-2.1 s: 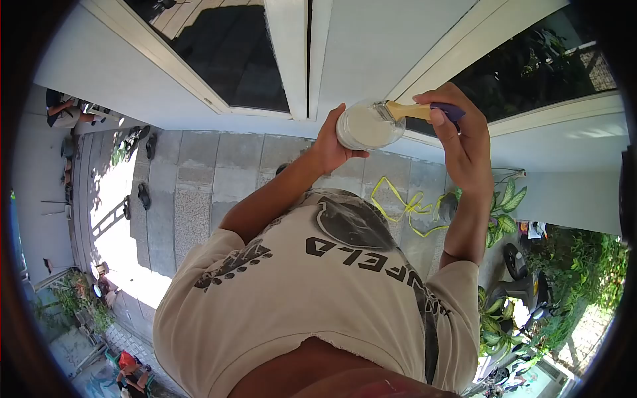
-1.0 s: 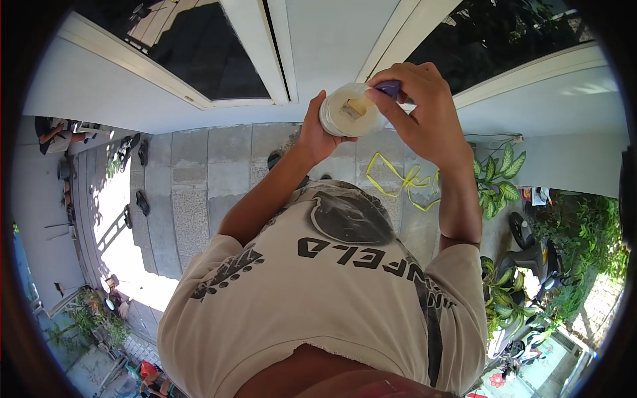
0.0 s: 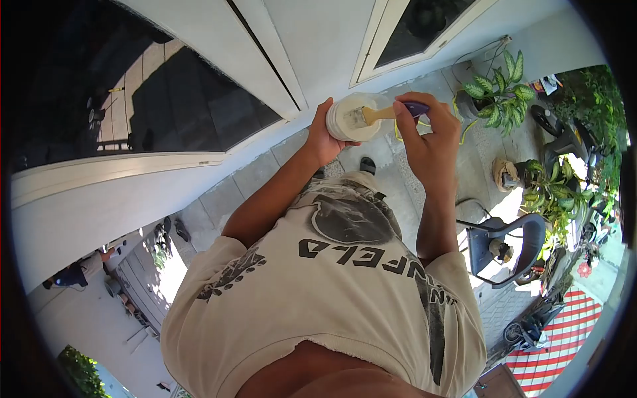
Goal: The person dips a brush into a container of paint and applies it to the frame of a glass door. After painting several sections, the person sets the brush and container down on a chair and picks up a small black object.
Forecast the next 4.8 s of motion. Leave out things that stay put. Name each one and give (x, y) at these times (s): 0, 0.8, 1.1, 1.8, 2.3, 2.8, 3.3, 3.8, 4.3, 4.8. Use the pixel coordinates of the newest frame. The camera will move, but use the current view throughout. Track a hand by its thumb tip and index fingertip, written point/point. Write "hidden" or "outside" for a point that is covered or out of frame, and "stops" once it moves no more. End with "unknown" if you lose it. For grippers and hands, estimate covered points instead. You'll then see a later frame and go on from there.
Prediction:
clear plastic container of white paint: (354, 117) (360, 179) (340, 195) (235, 160) (227, 172) (222, 170) (222, 171) (220, 173) stops
wooden paintbrush with purple tip: (384, 113) (391, 206) (374, 224) (307, 146) (296, 138) (297, 136) (285, 132) (277, 132) (288, 134) (290, 138)
left hand: (328, 99)/(357, 103) (345, 156)/(368, 171) (327, 174)/(350, 188) (241, 150)/(256, 154) (232, 155)/(248, 165) (227, 153)/(244, 163) (227, 155)/(243, 165) (226, 156)/(242, 167) stops
right hand: (396, 109)/(402, 104) (412, 211)/(414, 206) (394, 233)/(392, 226) (318, 159)/(314, 152) (301, 146)/(300, 142) (303, 145)/(301, 141) (293, 148)/(292, 140) (284, 149)/(284, 142) (293, 145)/(292, 141) (294, 147)/(293, 142)

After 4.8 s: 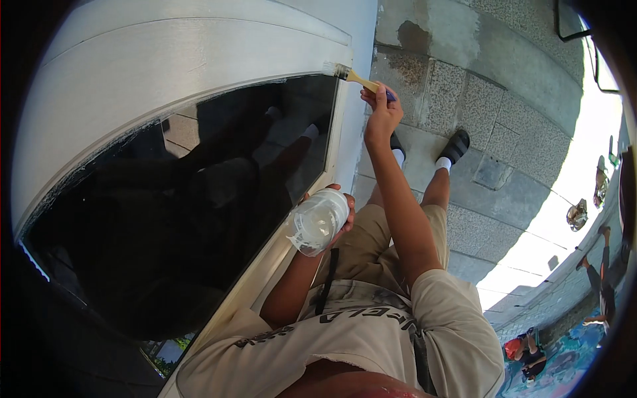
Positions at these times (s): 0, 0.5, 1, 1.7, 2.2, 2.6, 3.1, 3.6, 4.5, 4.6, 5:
clear plastic container of white paint: (318, 222) (317, 221) (319, 221) (318, 221) (319, 221) (321, 219) (324, 216) (372, 213) (475, 303) (472, 312) (474, 312)
wooden paintbrush with purple tip: (362, 82) (323, 79) (292, 107) (281, 119) (356, 77) (343, 80) (387, 69) (559, 114) outside outside hidden
left hand: (305, 194)/(336, 186) (304, 194)/(336, 184) (305, 195)/(338, 188) (307, 194)/(340, 187) (306, 194)/(336, 185) (310, 191)/(341, 183) (309, 188)/(342, 178) (335, 204)/(377, 184) (396, 302)/(502, 280) (395, 313)/(493, 290) (387, 313)/(494, 291)
right hand: (380, 86)/(372, 82) (367, 91)/(353, 81) (355, 123)/(340, 102) (343, 137)/(334, 112) (380, 82)/(371, 80) (368, 89)/(363, 82) (412, 74)/(403, 72) unknown

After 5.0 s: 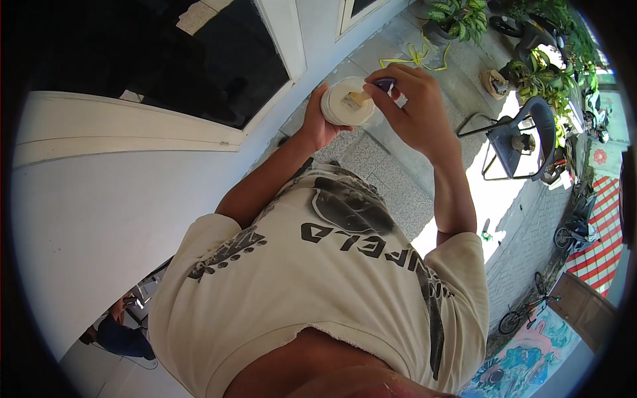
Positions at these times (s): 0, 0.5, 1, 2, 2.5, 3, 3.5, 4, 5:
clear plastic container of white paint: (348, 101) (346, 101) (342, 100) (339, 99) (329, 102) (275, 108) (267, 121) (265, 122) (261, 128)
wooden paintbrush with purple tip: (364, 95) (367, 96) (366, 95) (366, 90) (364, 89) (330, 89) (313, 95) (312, 88) (308, 75)
left hand: (322, 83)/(355, 89) (320, 84)/(352, 88) (316, 84)/(348, 88) (314, 83)/(345, 86) (309, 85)/(337, 91) (275, 96)/(291, 99) (266, 106)/(283, 111) (262, 108)/(280, 112) (259, 113)/(277, 119)
right hand: (370, 90)/(373, 85) (373, 90)/(375, 86) (373, 89)/(376, 84) (376, 82)/(377, 77) (397, 84)/(386, 86) (345, 97)/(339, 95) (320, 99)/(318, 98) (322, 95)/(319, 92) (320, 87)/(318, 84)

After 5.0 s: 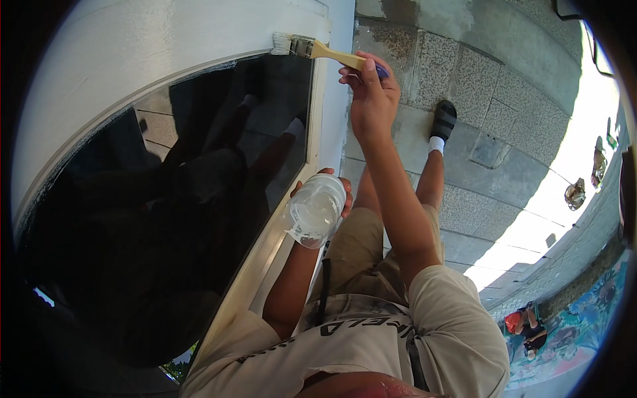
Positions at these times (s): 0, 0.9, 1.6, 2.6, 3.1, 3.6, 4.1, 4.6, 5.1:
clear plastic container of white paint: (316, 210) (311, 210) (307, 213) (308, 218) (304, 218) (304, 215) (307, 217) (308, 217) (313, 214)
wooden paintbrush with purple tip: (326, 53) (352, 56) (344, 54) (261, 79) (353, 56) (334, 51) (305, 43) (366, 49) (339, 48)
left hand: (297, 181)/(331, 170) (292, 181)/(326, 170) (287, 185)/(321, 173) (288, 191)/(319, 179) (286, 190)/(318, 177) (284, 189)/(316, 176) (287, 190)/(320, 177) (289, 189)/(321, 177) (296, 185)/(328, 174)
right hand: (370, 62)/(360, 55) (373, 60)/(367, 56) (368, 56)/(362, 52) (339, 87)/(325, 68) (372, 59)/(368, 56) (368, 55)/(357, 49) (362, 47)/(350, 38) (381, 49)/(378, 48) (376, 50)/(363, 47)

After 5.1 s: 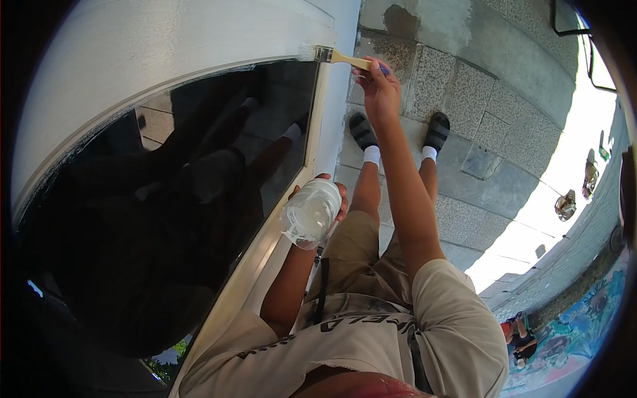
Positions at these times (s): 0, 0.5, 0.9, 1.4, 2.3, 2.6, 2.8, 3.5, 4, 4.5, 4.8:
clear plastic container of white paint: (312, 213) (311, 215) (312, 216) (317, 216) (336, 224) (416, 252) (471, 274) outside hidden hidden (593, 322)
wooden paintbrush with purple tip: (344, 59) (355, 48) (369, 46) (360, 36) (498, 123) (576, 177) (615, 188) hidden hidden hidden hidden
left hand: (297, 185)/(327, 175) (297, 186)/(328, 177) (296, 188)/(328, 178) (301, 187)/(334, 178) (321, 199)/(356, 185) (408, 239)/(460, 218) (463, 264)/(517, 248) unknown
right hand: (378, 63)/(366, 59) (381, 50)/(372, 48) (386, 48)/(382, 48) (381, 35)/(372, 35) (519, 146)/(511, 137) (587, 208)/(579, 193) (621, 228)/(615, 208) unknown

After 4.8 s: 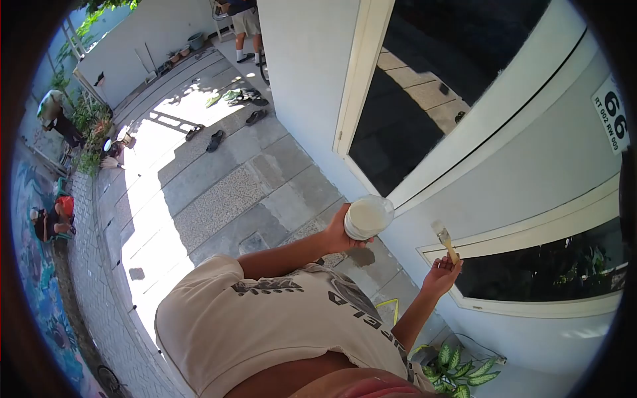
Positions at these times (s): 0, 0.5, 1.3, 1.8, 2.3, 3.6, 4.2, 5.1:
clear plastic container of white paint: (368, 218) (267, 194) (249, 235) (300, 260) (339, 278) (314, 234) (315, 233) (304, 217)
wooden paintbrush with purple tip: (448, 244) (362, 180) (353, 195) (426, 270) (468, 304) (347, 252) (314, 225) (290, 207)
left hand: (349, 201)/(375, 210) (246, 188)/(268, 186) (249, 241)/(259, 229) (288, 250)/(313, 256) (323, 259)/(348, 272) (308, 210)/(324, 224) (310, 203)/(328, 222) (295, 191)/(316, 205)
right hand: (463, 262)/(458, 255) (387, 191)/(380, 187) (379, 201)/(367, 196) (441, 288)/(439, 279) (479, 328)/(480, 318) (372, 268)/(379, 255) (318, 228)/(325, 223) (292, 211)/(297, 206)

